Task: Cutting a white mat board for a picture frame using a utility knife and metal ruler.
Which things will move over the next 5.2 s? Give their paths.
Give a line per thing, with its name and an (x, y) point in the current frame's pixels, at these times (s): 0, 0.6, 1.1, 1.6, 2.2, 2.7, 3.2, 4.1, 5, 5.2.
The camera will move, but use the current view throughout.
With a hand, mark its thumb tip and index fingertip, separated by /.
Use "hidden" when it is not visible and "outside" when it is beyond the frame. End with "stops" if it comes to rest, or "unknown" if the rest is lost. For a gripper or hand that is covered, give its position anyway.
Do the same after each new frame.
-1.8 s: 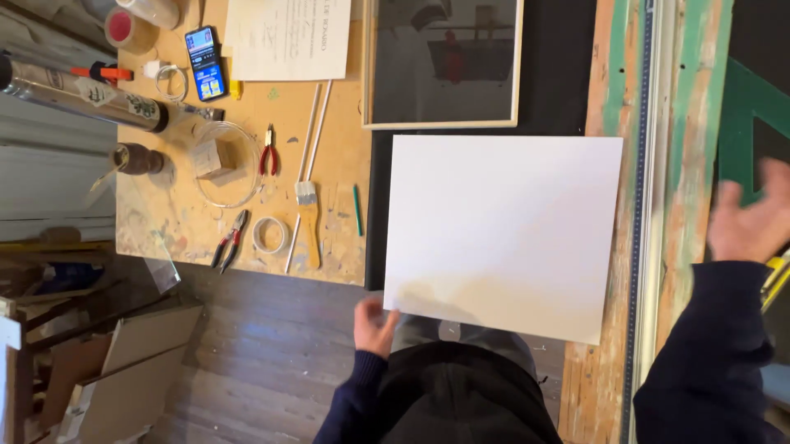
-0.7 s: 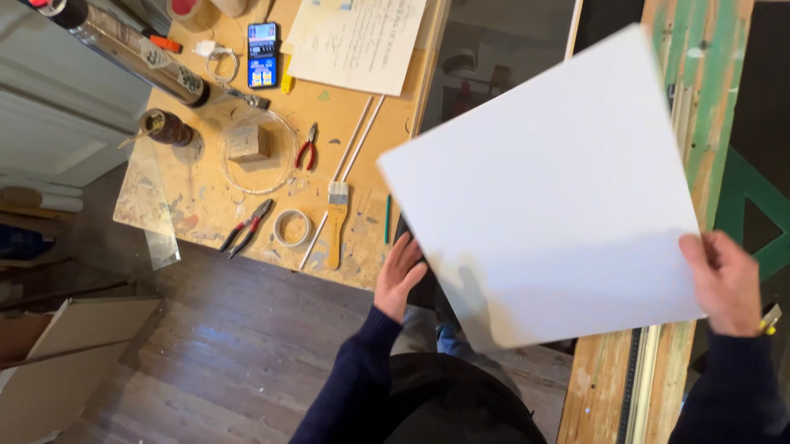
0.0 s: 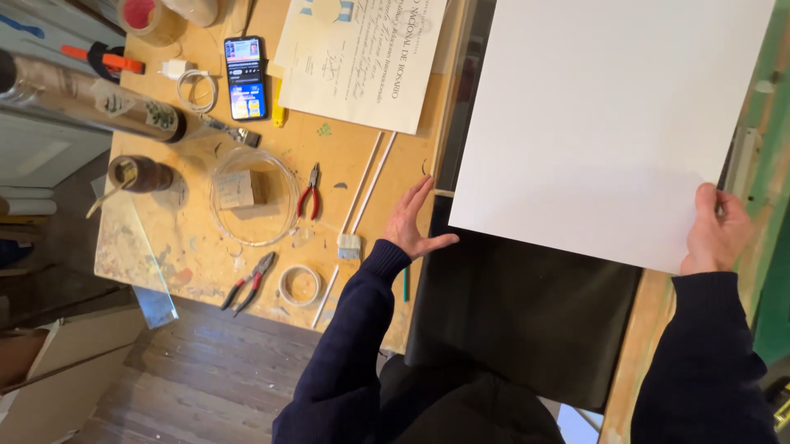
white mat board: (605, 113) (575, 110) (570, 118) (564, 113) (569, 97) (566, 100) (570, 111) (558, 91) (543, 102) (539, 103)
light wooden picture frame with glass: (562, 74) (562, 74) (562, 74) (562, 74) (562, 74) (562, 74) (562, 74) (562, 74) (534, 77) (535, 78)
left hand: (456, 236)/(429, 176) (445, 196)/(428, 151) (444, 191)/(425, 148) (442, 190)/(433, 151) (442, 189)/(434, 152) (444, 189)/(433, 151) (447, 191)/(437, 150) (447, 191)/(440, 149) (455, 107)/(430, 85) (456, 107)/(433, 84)
right hand: (706, 189)/(702, 192) (667, 151)/(664, 155) (668, 153)/(664, 155) (666, 150)/(663, 152) (658, 147)/(656, 153) (656, 148)/(654, 152) (660, 150)/(655, 154) (638, 148)/(642, 151) (582, 226)/(584, 226) (569, 225)/(579, 228)

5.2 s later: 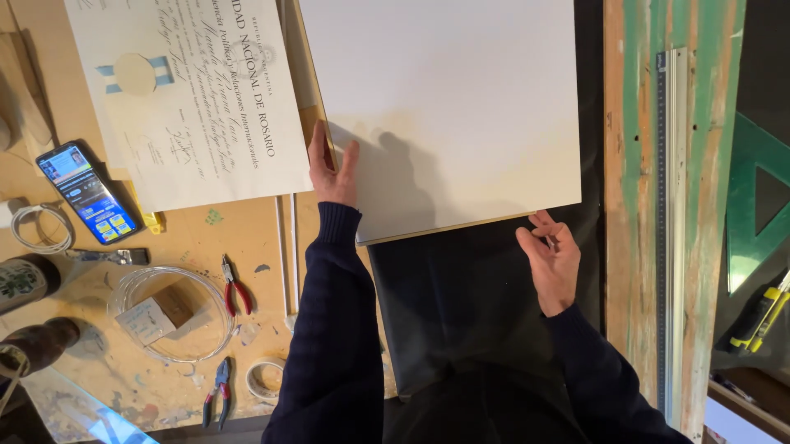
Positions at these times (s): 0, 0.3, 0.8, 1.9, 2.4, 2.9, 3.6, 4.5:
white mat board: (447, 92) (456, 97) (497, 173) (501, 200) (499, 188) (499, 175) (498, 195) (501, 177)
light wooden picture frame with glass: (426, 96) (431, 103) (473, 179) (478, 188) stops
left hand: (354, 143)/(318, 121) (354, 161)/(323, 139) (404, 239)/(371, 216) (418, 331)/(403, 302) (418, 331)/(401, 303) (418, 330)/(400, 302) (421, 327)/(403, 303) (413, 273)/(384, 242)
right hand: (523, 234)/(534, 234) (524, 257)/(540, 253) (561, 324)/(575, 325) (595, 274)/(615, 246) (602, 272)/(612, 244) (605, 267)/(612, 241) (608, 268)/(612, 242) (609, 203)/(630, 174)

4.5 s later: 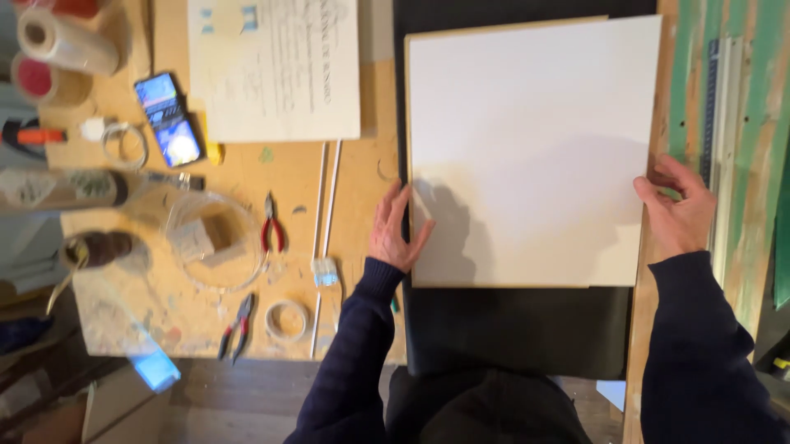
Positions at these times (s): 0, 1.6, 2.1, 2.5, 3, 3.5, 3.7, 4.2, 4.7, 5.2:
white mat board: (531, 158) (539, 173) (532, 153) (532, 153) (532, 153) (532, 153) (537, 165) (526, 173) (530, 166) (538, 167)
green pencil: (395, 302) (395, 302) (395, 302) (393, 273) (497, 287) (742, 101) (707, 165) (690, 179) (675, 193) (680, 166)
left hand: (431, 223)/(408, 187) (457, 91)/(427, 35) (344, 261)/(338, 253) (401, 281)/(390, 283) (492, 270)/(491, 270) (449, 162)/(416, 122) (435, 188)/(404, 149) (421, 185)/(406, 148) (421, 186)/(412, 147) (445, 178)/(422, 140)
right hand: (638, 183)/(662, 157) (615, 61)/(656, 10) unknown

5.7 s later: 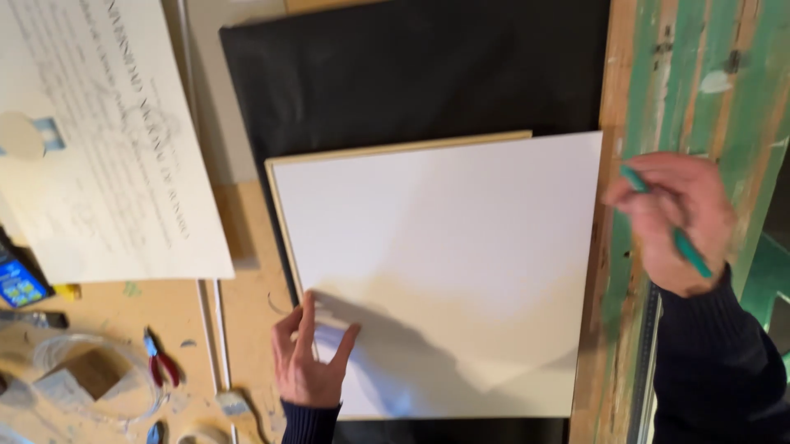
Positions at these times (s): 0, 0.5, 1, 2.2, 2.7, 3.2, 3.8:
white mat board: (444, 286) (442, 296) (435, 300) (430, 300) (434, 304) (437, 299) (445, 293)
green pencil: (667, 222) (592, 131) (615, 129) (604, 136) (604, 136) (605, 139) (617, 135)
left hand: (355, 329)/(307, 293) (346, 339)/(306, 302) (342, 350)/(298, 314) (343, 348)/(306, 308) (341, 350)/(300, 314) (344, 349)/(300, 314) (351, 338)/(309, 301)
right hand: (641, 196)/(631, 177) (546, 144)/(560, 124) (557, 140)/(564, 132) (543, 141)/(558, 132) (543, 142)/(558, 132) (546, 144)/(560, 133) (557, 140)/(571, 130)

